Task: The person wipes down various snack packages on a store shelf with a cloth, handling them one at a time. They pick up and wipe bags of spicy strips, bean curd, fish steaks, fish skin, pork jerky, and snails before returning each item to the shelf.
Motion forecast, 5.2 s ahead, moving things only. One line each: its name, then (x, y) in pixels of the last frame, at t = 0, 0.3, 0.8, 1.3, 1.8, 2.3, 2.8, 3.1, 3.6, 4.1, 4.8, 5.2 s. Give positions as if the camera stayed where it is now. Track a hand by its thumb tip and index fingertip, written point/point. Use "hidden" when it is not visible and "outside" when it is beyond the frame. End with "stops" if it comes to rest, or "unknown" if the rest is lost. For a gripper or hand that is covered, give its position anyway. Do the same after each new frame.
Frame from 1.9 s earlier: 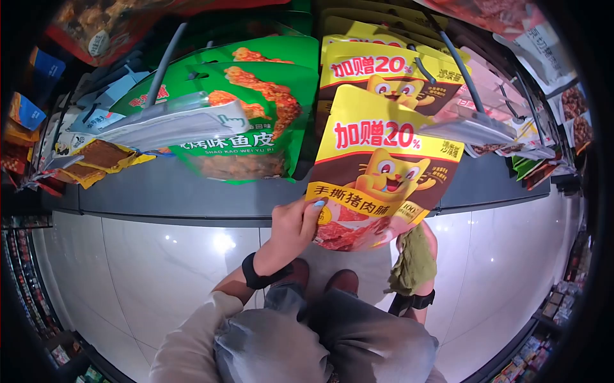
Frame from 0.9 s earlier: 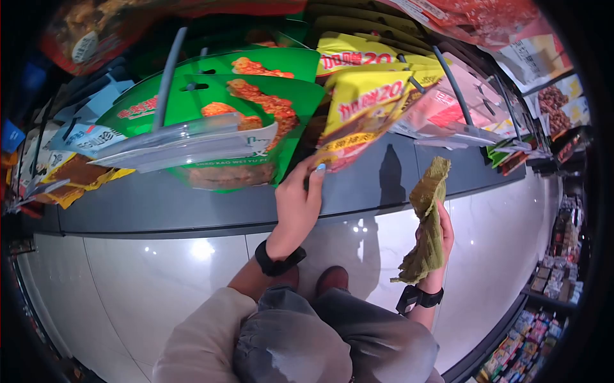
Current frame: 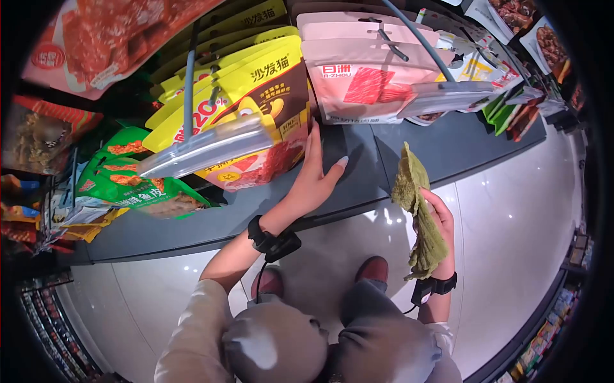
olive green cloth: (419, 213) (406, 202) (422, 214) (457, 220) (437, 200) (499, 165) (413, 246) (420, 236) (426, 222) (461, 226) (492, 185) (480, 177)
pink pork jerky bag: (369, 84) (369, 84) (372, 77) (398, 134) (430, 205) (422, 206) (387, 155) (386, 124) (383, 113) (367, 95) (369, 82) (369, 82)
left hand: (342, 160)/(317, 121) (343, 141)/(317, 108) (360, 132)/(355, 117) (374, 175)/(370, 183) (376, 237)/(372, 244) (355, 222)/(347, 237) (331, 184)/(332, 199) (336, 157)/(336, 172) (333, 145)/(335, 161) (336, 161)/(323, 171) (425, 140)/(405, 104) (416, 118)/(390, 89)
right hand: (427, 205)/(418, 191) (415, 193)/(404, 179) (429, 207)/(419, 192) (464, 225)/(464, 202) (437, 227)/(440, 213) (470, 201)/(478, 177) (404, 225)/(400, 207) (412, 210)/(403, 197) (422, 206)/(419, 187) (467, 220)/(467, 202) (497, 181)/(489, 168) (484, 173)/(476, 162)

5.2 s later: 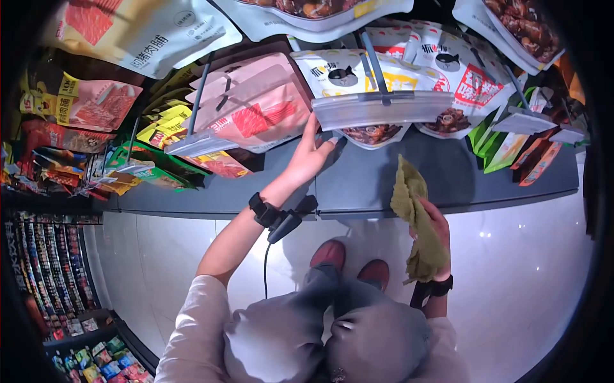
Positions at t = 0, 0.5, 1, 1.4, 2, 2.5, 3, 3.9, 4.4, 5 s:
olive green cloth: (417, 220) (429, 231) (444, 232) (493, 247) (494, 214) (419, 280) (410, 245) (411, 239) (414, 231) (445, 242)
white and yellow snail bag: (365, 94) (367, 90) (374, 118) (392, 171) (427, 225) (426, 208) (374, 153) (364, 130) (351, 89) (365, 84)
left hand: (335, 142)/(317, 112) (352, 147)/(352, 128) (351, 153)/(354, 155) (346, 217)/(354, 216) (384, 228)/(370, 233) (375, 196)/(369, 208) (329, 167)/(331, 174) (319, 151)/(323, 162) (322, 116)/(326, 123) (410, 149)/(413, 124)
right hand: (424, 217)/(417, 200) (437, 227)/(432, 210) (449, 239)/(448, 219) (494, 253)/(506, 235) (478, 231)/(491, 218) (418, 250)/(418, 228) (404, 225)/(400, 204) (408, 227)/(408, 206) (416, 229)/(415, 209) (446, 244)/(444, 223)

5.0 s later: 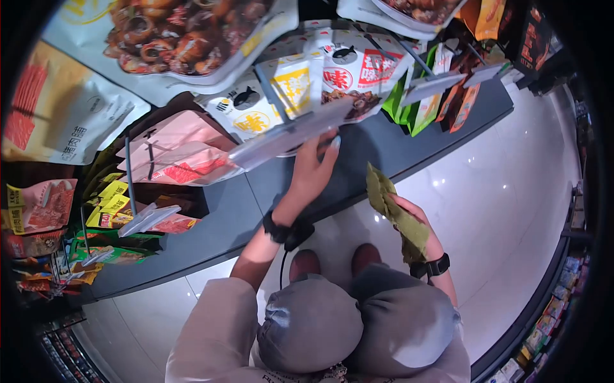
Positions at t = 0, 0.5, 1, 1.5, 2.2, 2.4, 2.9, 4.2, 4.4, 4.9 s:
olive green cloth: (397, 213) (394, 201) (414, 204) (406, 200) (405, 239) (408, 235) (397, 206) (415, 225) (409, 202) (413, 190)
white and red snail bag: (353, 75) (353, 75) (364, 83) (363, 88) (413, 131) (403, 140) (410, 156) (391, 171) (364, 137) (369, 113)
left hand: (331, 147)/(326, 124) (328, 123)/(309, 102) (338, 120)/(333, 108) (336, 107)/(329, 121) (364, 172)/(364, 178) (360, 175)/(360, 190) (380, 200)/(382, 201) (347, 185)/(345, 193) (320, 162)/(323, 170) (331, 139)/(332, 148)
right hand: (399, 215)/(389, 197) (395, 202)/(382, 189) (413, 202)/(400, 190) (407, 201)/(393, 189) (421, 229)/(410, 222) (425, 232)/(415, 225) (411, 205)/(408, 198) (407, 189)/(397, 170) (400, 188)/(391, 170) (406, 167)/(399, 153)

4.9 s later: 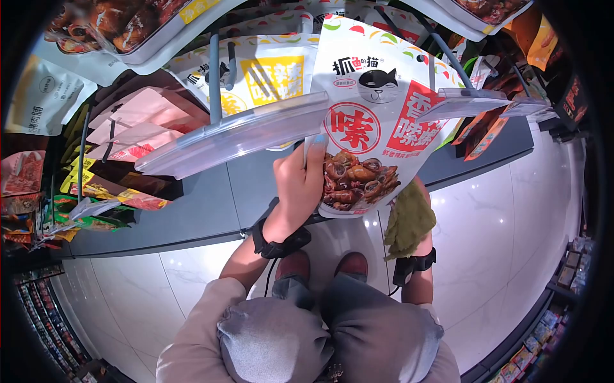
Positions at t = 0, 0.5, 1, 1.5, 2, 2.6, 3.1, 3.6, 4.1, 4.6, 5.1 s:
olive green cloth: (408, 220) (409, 215) (411, 204) (403, 214) (324, 220) (278, 277) (165, 281) (133, 268) (86, 284) (67, 263) (67, 261)
white and red snail bag: (376, 120) (374, 110) (358, 83) (361, 70) (361, 70) hidden hidden hidden hidden hidden hidden
left hand: (319, 143)/(320, 154) (320, 133)/(320, 146) (317, 103)/(318, 121) (306, 151)/(303, 151) (112, 260)/(117, 252) (83, 241)/(78, 232) (89, 273)/(90, 268) (70, 270)/(70, 265) (62, 240)/(60, 235) (64, 241)/(60, 236) (65, 236)/(62, 232)
right hand: (407, 192)/(402, 173) (405, 189)/(402, 168) (409, 194)/(411, 171) (400, 206)/(397, 183) (329, 226)/(319, 214) (272, 275)/(272, 260) (161, 280)/(162, 269) (130, 266)/(133, 254) (83, 281)/(85, 273) (65, 263)/(67, 258) (65, 260)/(67, 255)

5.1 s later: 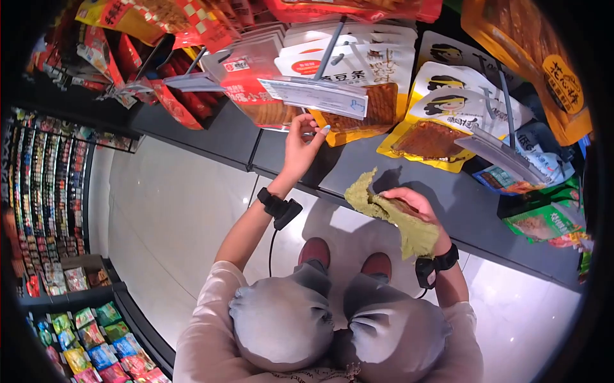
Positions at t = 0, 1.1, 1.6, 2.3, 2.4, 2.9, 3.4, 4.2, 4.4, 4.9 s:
olive green cloth: (395, 215) (378, 205) (369, 209) (356, 215) (337, 219) (384, 153) (378, 225) (394, 198) (406, 220) (440, 212)
white and yellow bean curd strip pack: (353, 98) (335, 84) (345, 91) (331, 125) (327, 134) (312, 190) (332, 137) (339, 104) (333, 91) (333, 107)
left hand: (326, 132)/(314, 118) (303, 108)/(280, 87) (324, 132)/(309, 114) (310, 168)/(311, 168) (303, 180)/(306, 177) (269, 214)/(274, 212) (284, 165)/(289, 170) (304, 122)/(308, 129) (290, 126)/(288, 128) (153, 159)/(160, 156)
right hand: (397, 211)/(384, 196) (381, 205)/(375, 191) (375, 210)/(368, 196) (373, 230)/(362, 216) (361, 239)/(346, 221) (395, 176)/(398, 151) (365, 201)/(363, 185) (405, 199)/(399, 179) (423, 218)/(413, 204) (436, 209)/(431, 200)

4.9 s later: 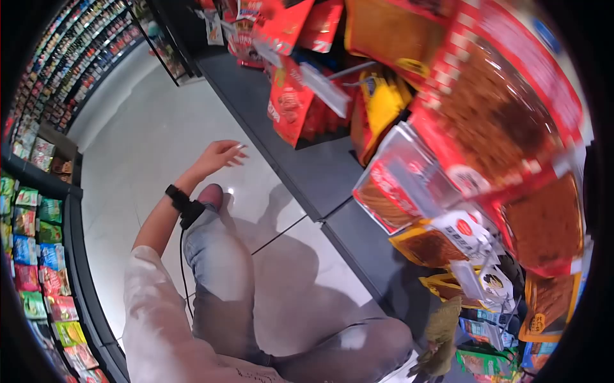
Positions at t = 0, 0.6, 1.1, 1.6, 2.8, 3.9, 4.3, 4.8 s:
olive green cloth: (441, 337) (338, 311) (308, 207) (251, 109) (316, 175) (211, 104) (215, 79) (193, 67)
red spicy snack bag with gold character: (288, 101) (310, 105) (307, 107) (290, 97) (297, 99) stops
red and clear snack bag: hidden (245, 45) (245, 45) (245, 45) (245, 45) (245, 39) (243, 40) (223, 37)
left hand: (242, 147)/(246, 147) (271, 104)/(278, 96) (276, 108)/(280, 112) (258, 98)/(264, 108) (242, 97)/(249, 97) (236, 52)/(242, 43) (235, 51)/(241, 48) (216, 43)/(221, 47)
right hand: (440, 335)/(439, 328) (346, 316)/(347, 311) (312, 209)/(318, 204) (258, 129)/(253, 115) (320, 167)/(337, 164) (221, 96)/(226, 97) (223, 73)/(224, 73) (200, 64)/(200, 61)

